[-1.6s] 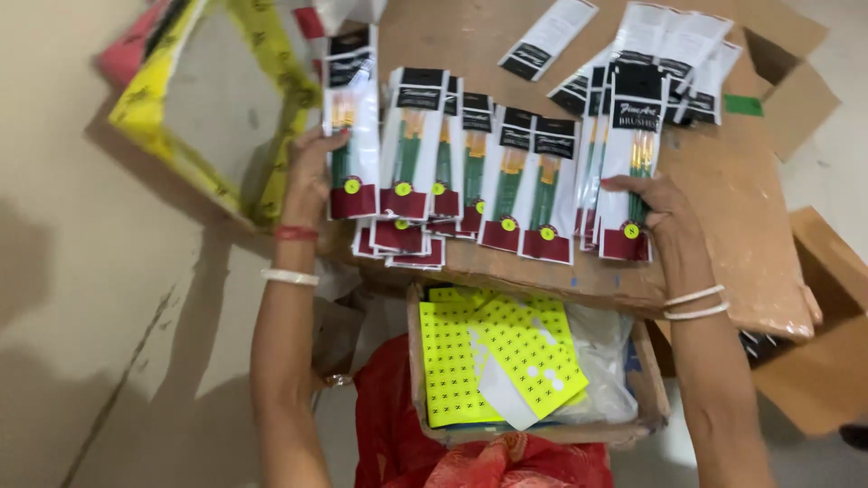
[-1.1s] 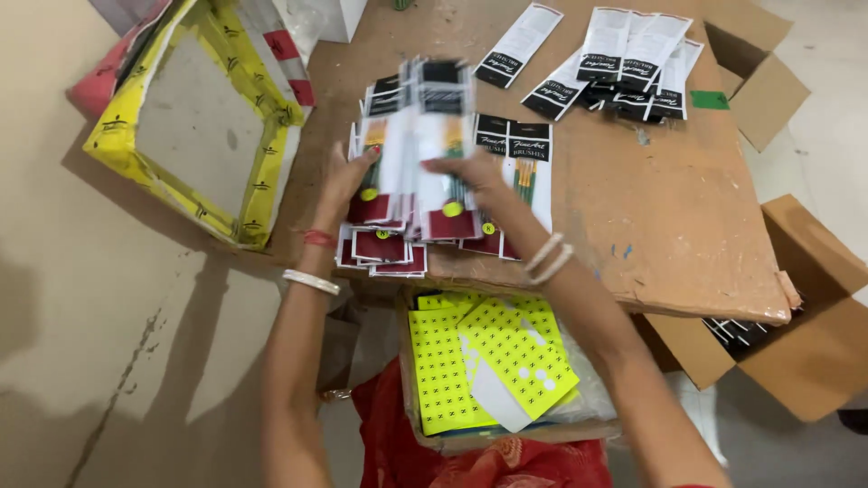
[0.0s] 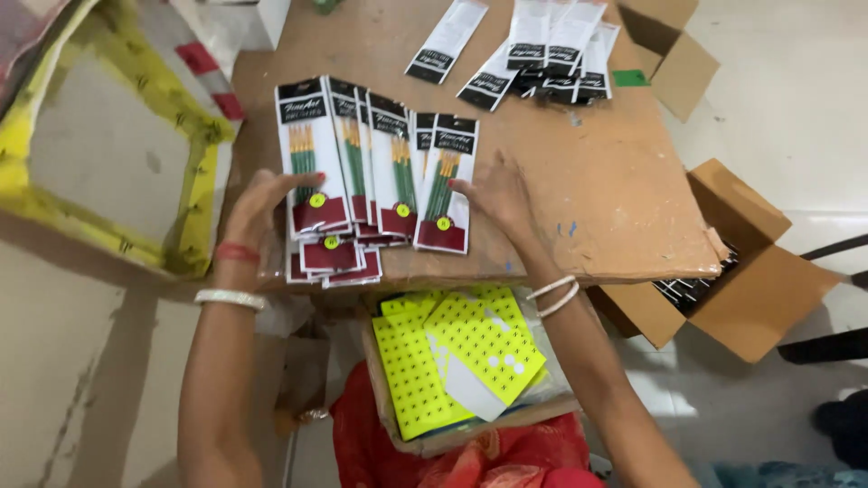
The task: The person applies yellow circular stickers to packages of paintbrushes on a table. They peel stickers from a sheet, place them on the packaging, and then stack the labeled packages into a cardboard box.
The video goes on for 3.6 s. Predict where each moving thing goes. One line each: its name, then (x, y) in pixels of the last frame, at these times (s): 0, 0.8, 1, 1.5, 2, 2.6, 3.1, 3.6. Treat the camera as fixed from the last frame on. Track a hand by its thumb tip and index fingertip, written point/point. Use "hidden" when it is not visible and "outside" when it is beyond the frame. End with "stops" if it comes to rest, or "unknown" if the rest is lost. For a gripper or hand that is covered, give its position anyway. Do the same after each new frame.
bunch of stickered paintbrush packs: (369, 169) (360, 164) (358, 159) (373, 152) (447, 32) (506, 71) (543, 98) (810, 292)
left hand: (318, 177)/(311, 175) (330, 172)/(326, 173) (336, 169)/(339, 164) (369, 186)/(362, 159) (448, 98)/(436, 59) (488, 152)/(480, 101) (516, 186)/(506, 148) (763, 316)/(816, 235)
right hand: (450, 183)/(493, 158) (390, 174)/(429, 153) (383, 170)/(415, 171) (385, 164)/(419, 122) (465, 79)/outside (496, 147)/(551, 71) (510, 198)/(517, 152) (640, 330)/(654, 294)

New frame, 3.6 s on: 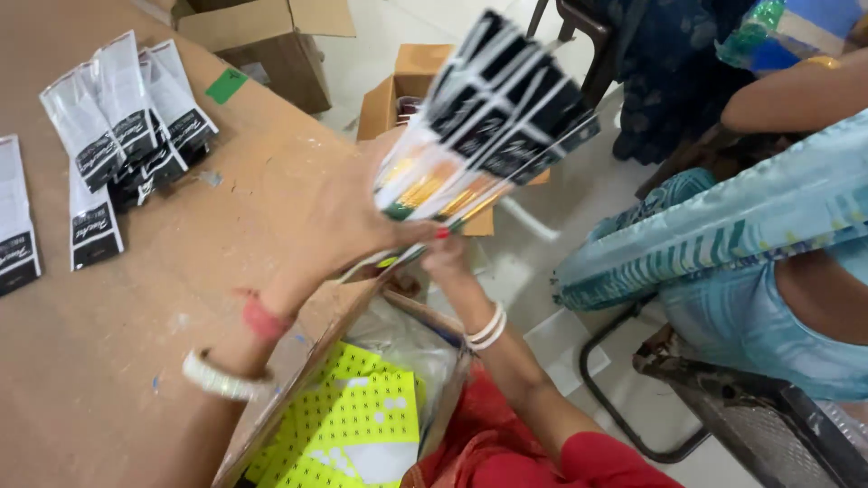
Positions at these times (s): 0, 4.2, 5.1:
bunch of stickered paintbrush packs: (472, 142) (481, 86) (481, 86)
left hand: (430, 234)/(401, 138) (499, 208)/(495, 183) (419, 190)/(420, 112)
right hand: (431, 252)/(418, 212) (471, 333)/(466, 325) (623, 30)/(545, 21)

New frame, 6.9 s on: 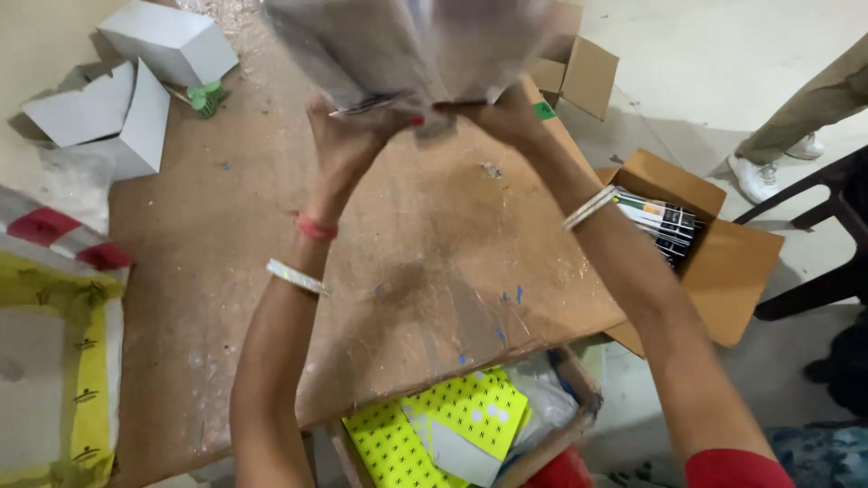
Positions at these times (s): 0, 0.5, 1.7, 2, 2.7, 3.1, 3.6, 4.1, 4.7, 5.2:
pile of paintbrush packs: (414, 54) (436, 189) (406, 224) stops
partly used yellow sticker sheet: (468, 424) (468, 424) (468, 424) (468, 424) (468, 424) (502, 454) outside outside outside outside
shallow cardboard tray of sticker sheets: (464, 423) (464, 423) (464, 423) (489, 449) (491, 460) (484, 477) stops
left hand: (414, 116)/(400, 93) (370, 191)/(394, 165) (391, 441)/(392, 422) outside/(364, 466) outside (461, 441)/(441, 401) outside/(515, 482) outside/(523, 487) outside outside
right hand: (440, 114)/(440, 54) (495, 155)/(461, 132) unknown

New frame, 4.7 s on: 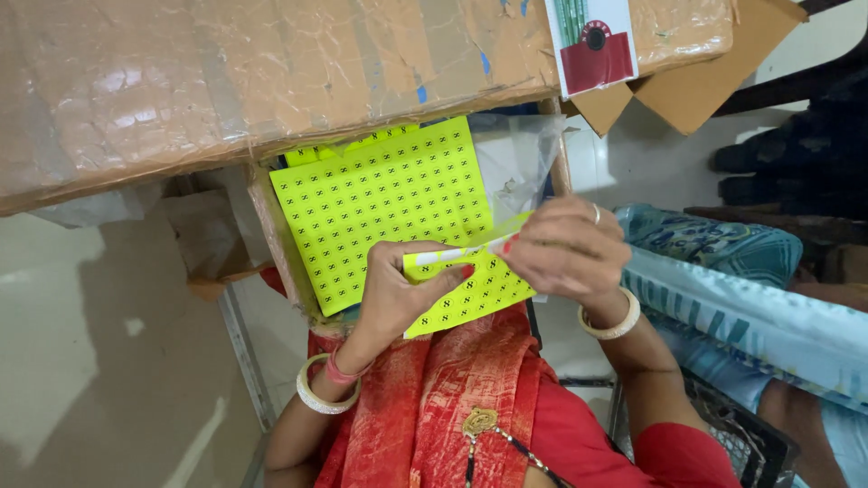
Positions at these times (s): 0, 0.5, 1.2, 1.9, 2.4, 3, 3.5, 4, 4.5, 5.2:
pack of green paintbrushes: (591, 30) (591, 30) (591, 30) (591, 30) (591, 30) (591, 30) (591, 30) (591, 30) outside outside
partly used yellow sticker sheet: (468, 278) (463, 289) (484, 268) (471, 263) (469, 261) (470, 259) (467, 259) (468, 257) (455, 266) (416, 207)
round yellow sticker: hidden hidden (559, 202) (591, 51) (589, 55) (589, 60) (591, 64) (602, 50) (593, 65) outside
left hand: (466, 274)/(468, 262) (464, 274)/(469, 260) (456, 277)/(458, 263) (441, 278)/(441, 268) (439, 275)/(439, 267) (439, 275)/(436, 270) (437, 274)/(433, 267) (436, 271)/(433, 259) (428, 265)/(426, 261) (387, 227)/(384, 221)
right hand: (495, 251)/(504, 250) (482, 262)/(486, 251) (556, 198)/(561, 191) (590, 81)/(599, 75) (591, 80)/(597, 76) (588, 87)/(592, 79) (594, 89)/(592, 82) (583, 120)/(590, 71) (547, 91)/outside outside

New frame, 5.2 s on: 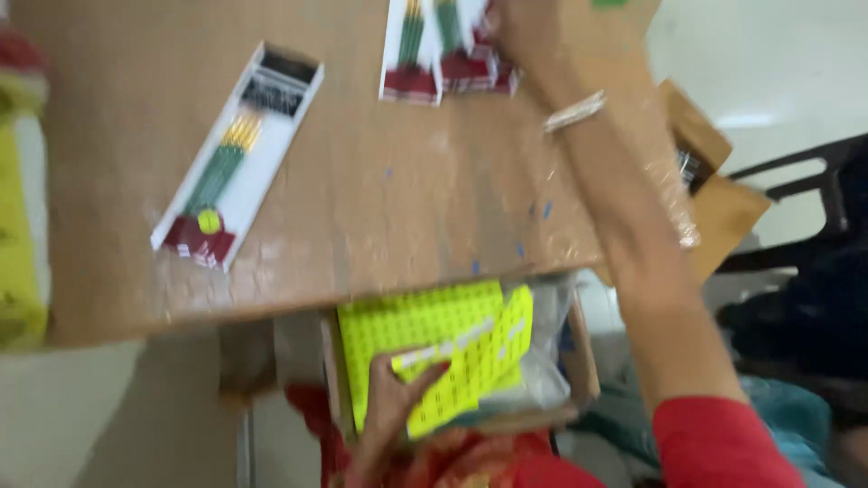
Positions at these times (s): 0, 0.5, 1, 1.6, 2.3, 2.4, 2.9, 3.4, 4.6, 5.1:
pack of green paintbrushes: hidden (516, 164) (523, 190) stops
partly used yellow sticker sheet: (468, 359) (472, 378) (532, 410) (517, 443) (517, 424) (516, 422) (514, 421) stops
round yellow sticker: hidden hidden hidden (532, 390) (530, 217) (528, 220) (526, 224) stops
left hand: (442, 375)/(438, 369) (446, 391)/(447, 379) (496, 394)/(486, 353) (521, 397)/(520, 385) (505, 392)/(505, 386) (504, 391)/(503, 385) (502, 391)/(502, 385) stops
right hand: (490, 38)/(493, 27) (525, 248)/(528, 214) (545, 390)/(540, 376) (540, 388)/(545, 385) (537, 213)/(533, 205) (535, 216)/(531, 207) (531, 221)/(527, 212) (533, 219)/(531, 210) (530, 227)/(527, 215) (528, 226)/(528, 215)

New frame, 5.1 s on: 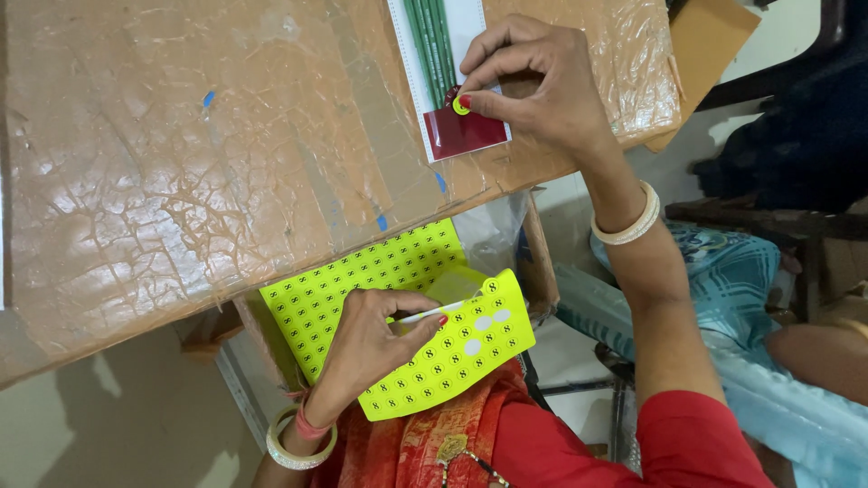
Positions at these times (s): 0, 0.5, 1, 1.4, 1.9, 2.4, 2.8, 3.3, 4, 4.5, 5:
pack of green paintbrushes: (439, 57) (439, 57) (439, 57) (439, 57) (439, 57) (439, 57) (439, 57) (439, 57) (439, 57) (426, 48) outside
partly used yellow sticker sheet: (450, 347) (450, 350) (447, 357) (423, 304) (427, 287) (417, 251) (417, 254) (412, 258) (421, 273) (431, 340) (379, 305)
round yellow sticker: (461, 104) (464, 95) (475, 76) (462, 91) (458, 103) (459, 115) (460, 117) (454, 119) (446, 103) (448, 154) (83, 132)
left hand: (436, 319)/(439, 310) (435, 322)/(437, 314) (428, 324)/(428, 312) (417, 272)/(414, 266) (453, 301)/(456, 282) (457, 244)/(456, 193) (461, 239)/(457, 200) (463, 235)/(457, 202) (455, 266)/(458, 227) (391, 339)/(389, 312) (339, 299)/(336, 281)
right hand: (468, 101)/(466, 85) (462, 99)/(473, 75) (482, 85)/(480, 63) (473, 82)/(470, 74) (468, 88)/(464, 82) (469, 102)/(468, 93) (469, 105)/(469, 97) (466, 110)/(465, 95) (456, 50)/outside (410, 117)/outside outside

